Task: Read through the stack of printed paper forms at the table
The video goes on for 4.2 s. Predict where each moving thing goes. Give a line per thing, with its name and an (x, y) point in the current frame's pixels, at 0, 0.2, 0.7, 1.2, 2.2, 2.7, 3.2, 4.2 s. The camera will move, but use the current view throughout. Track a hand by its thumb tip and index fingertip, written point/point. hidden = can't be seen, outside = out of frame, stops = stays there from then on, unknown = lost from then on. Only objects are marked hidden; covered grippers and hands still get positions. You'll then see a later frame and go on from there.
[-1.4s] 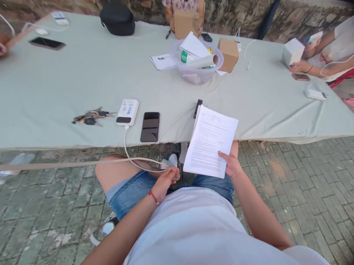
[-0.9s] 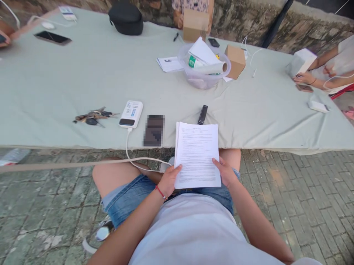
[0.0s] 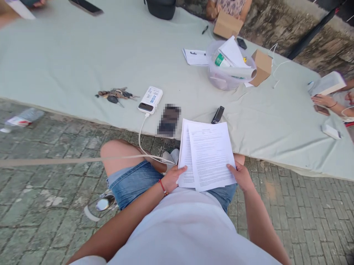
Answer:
stack of printed paper forms: (206, 155) (220, 154) (208, 154) (208, 152) (206, 152) (208, 151) (207, 153) (210, 152)
left hand: (189, 167)/(192, 165) (189, 168)/(192, 166) (188, 168)/(187, 163) (182, 160)/(182, 158) (187, 165)/(179, 167) (186, 163)/(184, 164) (185, 163)/(185, 164) (185, 162)/(183, 156)
right hand: (228, 165)/(228, 160) (249, 168)/(248, 163) (227, 167)/(229, 163) (223, 169)/(223, 164) (223, 168)/(223, 161) (222, 170)/(221, 164) (222, 170)/(220, 165) (225, 170)/(225, 165)

